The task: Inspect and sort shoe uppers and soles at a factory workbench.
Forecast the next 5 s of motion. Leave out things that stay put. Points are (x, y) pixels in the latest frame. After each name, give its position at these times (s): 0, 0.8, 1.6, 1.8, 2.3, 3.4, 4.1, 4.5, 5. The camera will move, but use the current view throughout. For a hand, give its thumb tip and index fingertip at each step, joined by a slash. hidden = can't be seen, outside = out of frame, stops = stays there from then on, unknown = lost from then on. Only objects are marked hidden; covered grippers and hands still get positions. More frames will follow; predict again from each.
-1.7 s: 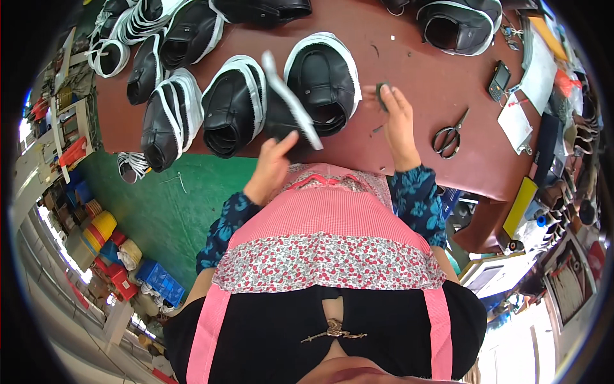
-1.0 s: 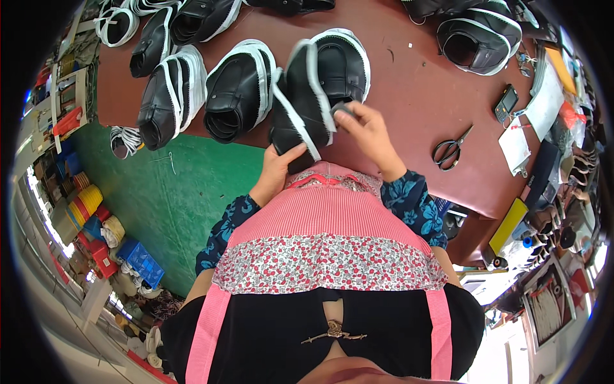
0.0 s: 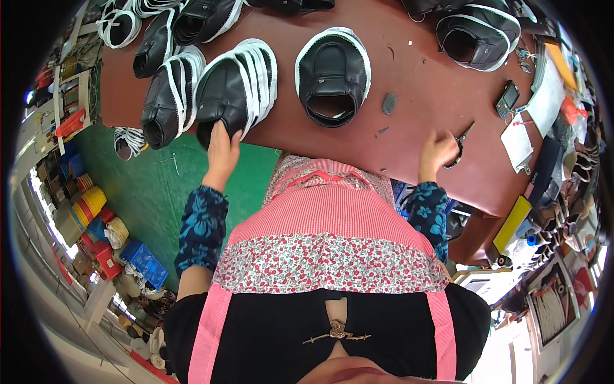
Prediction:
black scissors: (459, 144) (367, 118) (375, 108) (376, 108) (378, 107) (441, 154) stops
small grey rubber block: (389, 103) (389, 103) (389, 103) (389, 103) (389, 103) (371, 82) hidden hidden hidden
black shoe upper with white edge: (225, 96) (249, 100) (227, 95) (230, 94) (230, 93) (267, 85) (311, 107) (316, 99) (222, 104)
black shoe upper with white edge: (332, 77) (332, 77) (332, 77) (332, 77) (332, 77) (332, 77) (349, 100) (343, 86) (243, 92)
left hand: (241, 133)/(229, 123) (278, 130)/(262, 93) (197, 112)/(206, 87) (199, 109)/(209, 83) (202, 102)/(208, 78) (265, 116)/(268, 106) (311, 125)/(320, 115) (320, 142)/(312, 115) (233, 134)/(213, 122)
right hand: (431, 130)/(444, 131) (361, 128)/(378, 120) (374, 118)/(387, 110) (374, 118)/(387, 109) (373, 118)/(385, 111) (366, 79)/(369, 79) (366, 76)/(362, 73) (358, 78)/(351, 77) (341, 65)/(348, 53)

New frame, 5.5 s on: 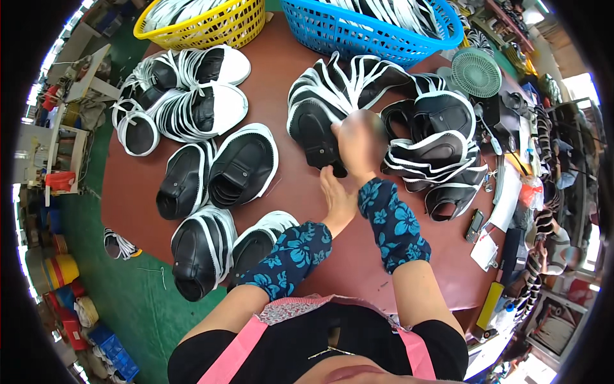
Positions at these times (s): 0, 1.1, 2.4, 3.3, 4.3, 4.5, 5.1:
small grey rubber block: hidden hidden (402, 257) (394, 260) (397, 270) (396, 276) (406, 276)
stack of black shoe uppers: (319, 120) (342, 236) (369, 236) (365, 236) (377, 237) (384, 246) (374, 240)
bunch of black shoe uppers: hidden hidden hidden (326, 285) (341, 273) (353, 278) (222, 138)
left hand: (361, 185)/(331, 165) (338, 297)/(333, 288) (381, 283)/(367, 280) (323, 287)/(322, 276) (342, 302)/(337, 288) (343, 296)/(333, 279) (213, 163)/(201, 152)
right hand: (336, 125)/(347, 123) (367, 238)/(351, 231) (404, 250)/(403, 246) (389, 255)/(388, 253) (387, 265)/(387, 264) (389, 275)/(386, 273) (405, 266)/(402, 263)

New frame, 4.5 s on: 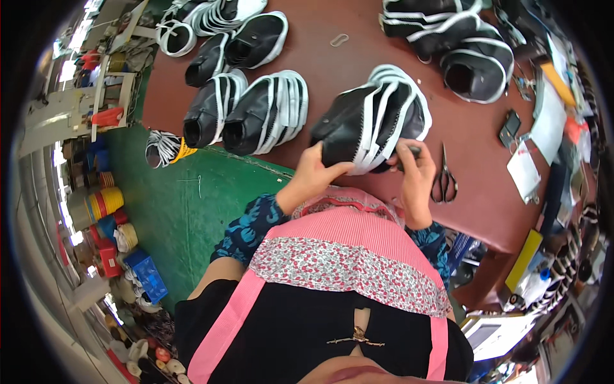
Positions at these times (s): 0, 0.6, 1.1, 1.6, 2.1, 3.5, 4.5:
small grey rubber block: (411, 152) (431, 177) (426, 137) hidden hidden (398, 140) (415, 140)
stack of black shoe uppers: (398, 115) (397, 128) (392, 120) (387, 114) (404, 120) (407, 111) (407, 111)
bunch of black shoe uppers: (353, 130) (253, 37) (270, 37) stops
black shoe upper with chalk mark: hidden (396, 135) (388, 122) (383, 116) (401, 122) (359, 115) (310, 107)
left hand: (347, 163)/(339, 142) (247, 58)/(238, 51) (385, 145)/(373, 152) (390, 133)/(384, 150) (405, 142)/(395, 159) (352, 154)/(355, 146) (308, 119)/(305, 110)
right hand: (402, 147)/(399, 146) (431, 164)/(429, 162) (421, 129)/(422, 136) (407, 88)/(410, 91) (402, 93)/(411, 93) (395, 141)/(388, 140) (411, 135)/(409, 132)

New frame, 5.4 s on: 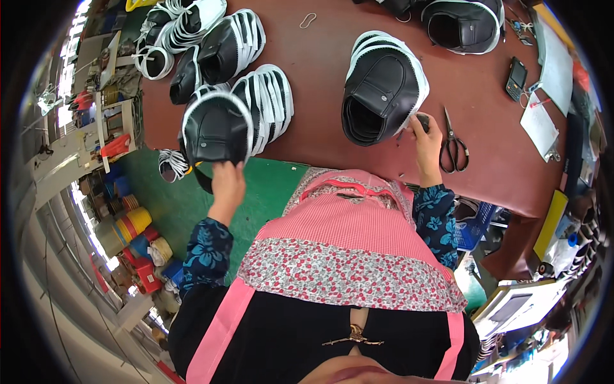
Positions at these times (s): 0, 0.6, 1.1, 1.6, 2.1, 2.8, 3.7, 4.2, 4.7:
small grey rubber block: (421, 122) (414, 122) (412, 112) (390, 109) (383, 107) (371, 103) (418, 112) (419, 116) (438, 113)
stack of black shoe uppers: (384, 88) (384, 88) (384, 88) (384, 88) (389, 68) (380, 69) stops
black shoe upper with chalk mark: (217, 134) (229, 111) stops
bunch of black shoe uppers: hidden hidden (311, 105) (331, 103) (351, 83) (326, 98) (309, 95) (335, 104) (290, 29)
left hand: (242, 162)/(232, 167) (299, 119)/(297, 117) (304, 121)/(308, 109) (341, 115)/(345, 110) (365, 96)/(366, 94) (321, 140)/(325, 127) (319, 134)/(318, 120) (356, 167)/(355, 147) (308, 63)/(292, 46)
right hand: (412, 116)/(411, 114) (407, 116)/(405, 115) (404, 104)/(402, 101) (384, 103)/(387, 114) (380, 104)/(380, 114) (368, 102)/(365, 103) (413, 103)/(408, 107) (414, 109)/(411, 109) (437, 104)/(431, 104)

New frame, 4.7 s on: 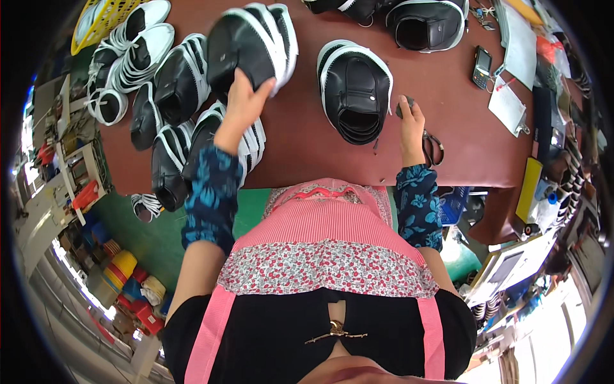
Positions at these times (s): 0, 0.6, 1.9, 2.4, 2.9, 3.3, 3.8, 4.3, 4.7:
small grey rubber block: (404, 107) (334, 140) hidden (354, 110) (375, 87) (354, 109) (387, 95) (374, 97) (377, 107)
stack of black shoe uppers: (355, 91) (355, 91) (347, 79) (347, 79) (347, 79) (347, 79) (347, 79) (347, 79) (290, 92)
bunch of black shoe uppers: (249, 50) (230, 48) (230, 48) (230, 48) (230, 48) (230, 48) (230, 48) hidden hidden
bunch of black shoe uppers: hidden (293, 116) (301, 112) (309, 121) (283, 133) (310, 109) (239, 75) (212, 48) (212, 48)
left hand: (271, 81)/(252, 64) (322, 151)/(323, 144) (327, 112)/(330, 109) (325, 149)/(326, 136) (295, 164)/(294, 149) (337, 142)/(333, 126) (263, 121)/(255, 114) (269, 88)/(260, 88) (281, 133)/(276, 131)
right hand: (402, 98)/(396, 98) (339, 130)/(342, 127) (341, 117)/(349, 123) (348, 112)/(352, 120) (372, 80)/(368, 85) (352, 107)/(352, 111) (387, 86)/(377, 87) (374, 88)/(366, 90) (383, 99)/(374, 103)

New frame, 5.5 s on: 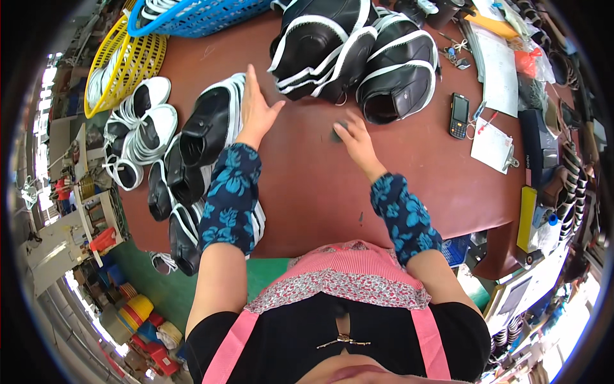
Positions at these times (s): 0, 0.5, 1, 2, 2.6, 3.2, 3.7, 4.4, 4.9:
small grey rubber block: (339, 132) (317, 194) (306, 242) (355, 179) (353, 161) (355, 159) (345, 164) (348, 172) (394, 158)
small stack of black shoe uppers: (317, 65) (326, 158) (325, 187) (317, 176) (315, 179) (315, 179) (319, 181) (303, 197) (272, 188)
black shoe upper with grey lining: (347, 72) (347, 72) (347, 72) (347, 72) (347, 72) (347, 72) (347, 72) (347, 72) (419, 134)
left hand: (281, 103)/(254, 68) (306, 168)/(306, 152) (307, 202)/(318, 196) (330, 220)/(326, 218) (300, 239)/(299, 228) (286, 240)/(289, 229) (316, 245)/(312, 235) (305, 242)/(299, 227) (281, 223)/(275, 222)
right hand: (338, 129)/(337, 129) (313, 193)/(321, 193) (306, 246)/(314, 244) (352, 178)/(346, 178) (352, 158)/(347, 161) (353, 154)/(347, 156) (340, 163)/(338, 167) (344, 169)/(340, 171) (392, 154)/(395, 157)

